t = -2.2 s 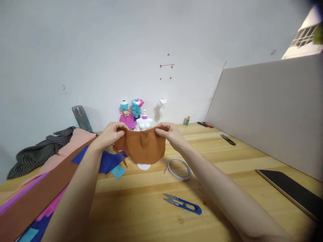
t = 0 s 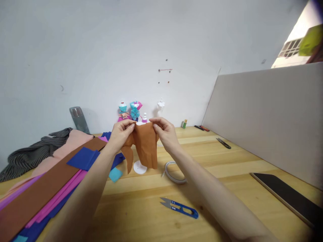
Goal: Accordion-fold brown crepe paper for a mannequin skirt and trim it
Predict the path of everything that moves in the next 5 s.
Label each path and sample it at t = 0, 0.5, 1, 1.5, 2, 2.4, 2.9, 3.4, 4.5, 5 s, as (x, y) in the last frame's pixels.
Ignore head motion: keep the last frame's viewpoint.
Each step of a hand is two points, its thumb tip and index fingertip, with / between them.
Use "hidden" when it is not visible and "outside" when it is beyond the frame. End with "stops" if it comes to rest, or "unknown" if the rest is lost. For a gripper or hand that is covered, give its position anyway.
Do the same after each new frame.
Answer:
brown crepe paper piece: (145, 145) (144, 146) (142, 144) (141, 147) (142, 149) (141, 148) (142, 149) (143, 149) (147, 145) (154, 152)
small white mannequin with purple neck band: (144, 122) (142, 125) (141, 125) (144, 127) (144, 128) (143, 128) (142, 128) (143, 130) (140, 126) (138, 125)
left hand: (137, 125)/(138, 125) (138, 128)/(141, 126) (132, 126)/(140, 124) (135, 127)/(140, 127) (138, 133)/(142, 132) (138, 132)/(143, 130) (140, 131)/(143, 128) unknown
right hand: (153, 126)/(150, 122) (150, 128)/(147, 123) (150, 129)/(146, 124) (148, 130)/(145, 124) (146, 132)/(145, 128) (145, 133)/(144, 129) (147, 134)/(144, 129) (145, 136)/(144, 132) (152, 127)/(149, 128) (149, 135)/(153, 134)

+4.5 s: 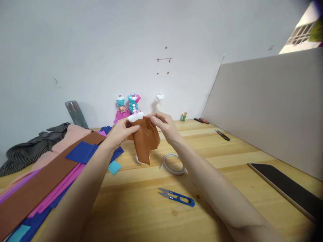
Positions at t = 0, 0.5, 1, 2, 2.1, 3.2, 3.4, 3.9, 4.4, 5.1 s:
brown crepe paper piece: (144, 138) (151, 145) (151, 148) (150, 145) (150, 144) (152, 146) (152, 149) (152, 152) (150, 151) (151, 154)
left hand: (142, 127)/(142, 120) (137, 125)/(138, 120) (136, 122)/(136, 118) (139, 121)/(136, 116) (139, 121)/(134, 116) (133, 122)/(132, 119) (131, 122)/(132, 119) (134, 122)/(136, 120) (135, 121)/(134, 121) (132, 122)/(134, 121)
right hand: (148, 120)/(146, 121) (146, 127)/(150, 127) (144, 131)/(145, 129) (145, 127)/(145, 126) (146, 127)/(148, 127) (147, 128)/(146, 127) (145, 129)/(143, 128) (142, 131)/(142, 131) (142, 132)/(139, 131) (142, 133)/(138, 129)

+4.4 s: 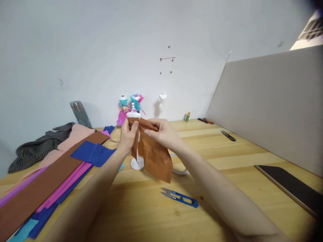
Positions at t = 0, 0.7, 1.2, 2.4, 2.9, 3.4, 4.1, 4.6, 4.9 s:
brown crepe paper piece: (153, 151) (154, 153) (147, 139) (144, 143) (142, 147) (159, 158) (158, 154) (156, 153) (156, 153)
small white mannequin with purple neck band: (134, 116) (135, 117) (126, 115) (126, 115) (136, 118) (148, 123) (145, 119) stops
left hand: (138, 121)/(137, 120) (135, 121)/(137, 121) (131, 121)/(128, 117) (131, 120)/(127, 116) unknown
right hand: (146, 132)/(142, 131) (146, 132)/(141, 129) (158, 136)/(150, 132) (161, 141)/(161, 142) (155, 135)/(154, 142) (144, 129)/(145, 131) (154, 131)/(152, 129) (146, 128)/(149, 130) (146, 127)/(153, 131)

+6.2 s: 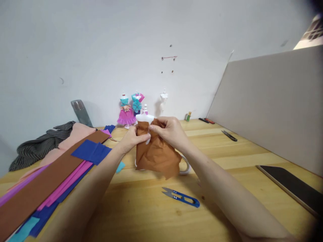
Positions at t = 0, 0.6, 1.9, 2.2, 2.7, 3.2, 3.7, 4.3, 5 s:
brown crepe paper piece: (157, 151) (163, 149) (157, 152) (160, 155) (163, 157) (169, 151) (163, 149) (153, 142) (149, 135)
small white mannequin with purple neck band: (145, 119) (146, 118) (150, 116) (151, 116) (154, 118) (156, 117) (149, 122) (138, 117) (137, 116)
left hand: (151, 135)/(149, 129) (149, 130)/(148, 124) (153, 132)/(155, 125) (150, 132)/(153, 125) (154, 134)/(145, 120) (155, 131)/(153, 124) (152, 136)/(152, 125) (142, 127)/(142, 121) (141, 126)/(141, 120)
right hand: (150, 126)/(161, 131) (158, 125)/(165, 132) (154, 125)/(155, 130) (154, 126)/(155, 131) (148, 128)/(160, 131) (156, 126)/(168, 127) (157, 130)/(170, 131) (162, 127)/(159, 120) (166, 117)/(161, 112)

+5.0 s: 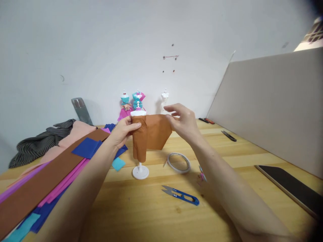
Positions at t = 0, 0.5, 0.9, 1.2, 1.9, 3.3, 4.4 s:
brown crepe paper piece: (150, 134) (151, 139) (153, 138) (153, 136) (149, 140) (141, 145) (137, 149)
small white mannequin with purple neck band: (139, 114) (143, 113) (145, 114) (145, 113) (148, 117) (146, 121) (146, 121)
left hand: (142, 125)/(142, 119) (148, 123)/(146, 118) (150, 124)/(149, 118) (152, 126)/(149, 118) (145, 126)/(145, 112) (135, 129)/(135, 129) (130, 128)/(129, 129)
right hand: (167, 116)/(162, 111) (150, 127)/(149, 124) (151, 126)/(154, 125) (151, 125)/(153, 123) (149, 129)/(146, 120) (158, 128)/(158, 122) (160, 129)/(162, 128)

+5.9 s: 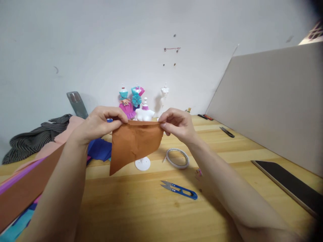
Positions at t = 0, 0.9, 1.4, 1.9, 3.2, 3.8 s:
brown crepe paper piece: (135, 143) (131, 143) (132, 148) (130, 143) (130, 150) (130, 148)
left hand: (120, 122)/(125, 125) (120, 120)/(123, 122) (121, 122)/(124, 125) (130, 119)/(125, 121) (130, 123)/(126, 126) (128, 123)/(125, 126)
right hand: (161, 125)/(161, 124) (162, 122)/(165, 122) (166, 122)/(165, 123) (158, 123)/(160, 118) (158, 133)/(158, 131) (166, 119)/(163, 133)

